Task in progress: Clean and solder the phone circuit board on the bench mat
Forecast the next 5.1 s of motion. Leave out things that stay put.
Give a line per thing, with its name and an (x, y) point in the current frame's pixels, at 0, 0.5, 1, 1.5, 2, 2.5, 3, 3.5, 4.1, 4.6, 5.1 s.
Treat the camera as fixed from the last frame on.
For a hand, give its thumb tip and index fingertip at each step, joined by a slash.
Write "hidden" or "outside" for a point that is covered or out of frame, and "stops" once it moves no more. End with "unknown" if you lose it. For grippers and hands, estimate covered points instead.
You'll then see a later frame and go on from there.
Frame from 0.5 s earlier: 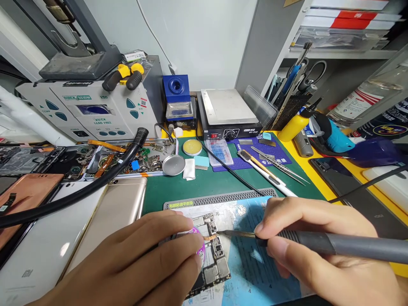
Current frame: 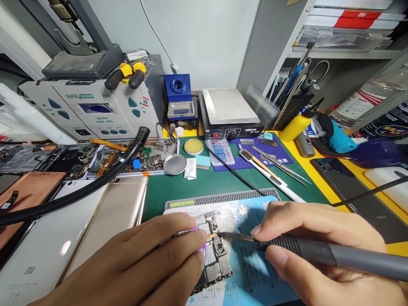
grey-handled soldering iron: (311, 251) (310, 255) (309, 255) (308, 249) (308, 247) (309, 253) (308, 256) (305, 257) (303, 218) (305, 236) (304, 247)
right hand: (275, 241)/(260, 246) (273, 243)/(259, 252) (273, 242)/(263, 250) (272, 241)/(262, 248) (270, 235)/(261, 244) (268, 241)/(258, 247) (268, 241)/(255, 248) (264, 242)/(252, 247) (238, 241)/(258, 226) (248, 226)/(261, 239) (259, 229)/(264, 246)

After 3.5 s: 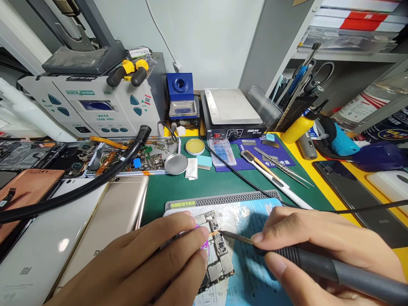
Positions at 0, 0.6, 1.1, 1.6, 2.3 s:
grey-handled soldering iron: (311, 263) (309, 222) (310, 240) (309, 252) (309, 255)
round desoldering wick spool: (200, 241) (200, 239) (198, 238) (192, 238) (192, 248)
left hand: (182, 291)/(199, 263) (185, 287)/(198, 261) (180, 280)/(199, 261) (194, 273)/(197, 247) (186, 256)/(208, 248)
right hand: (267, 246)/(256, 251) (241, 244)/(261, 229) (251, 229)/(264, 243) (262, 233)/(268, 250) (264, 237)/(269, 247)

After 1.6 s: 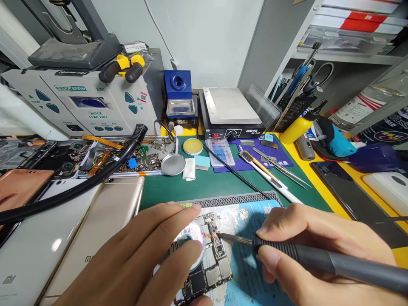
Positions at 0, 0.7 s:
round desoldering wick spool: (189, 241) (189, 252)
left hand: (190, 279)/(194, 252) (182, 260)/(206, 253)

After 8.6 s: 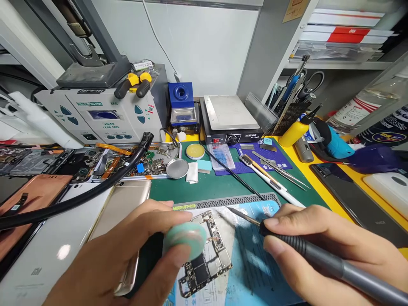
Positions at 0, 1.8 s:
grey-handled soldering iron: (312, 253) (295, 283)
right hand: (271, 234)/(267, 234) (261, 259)/(256, 271)

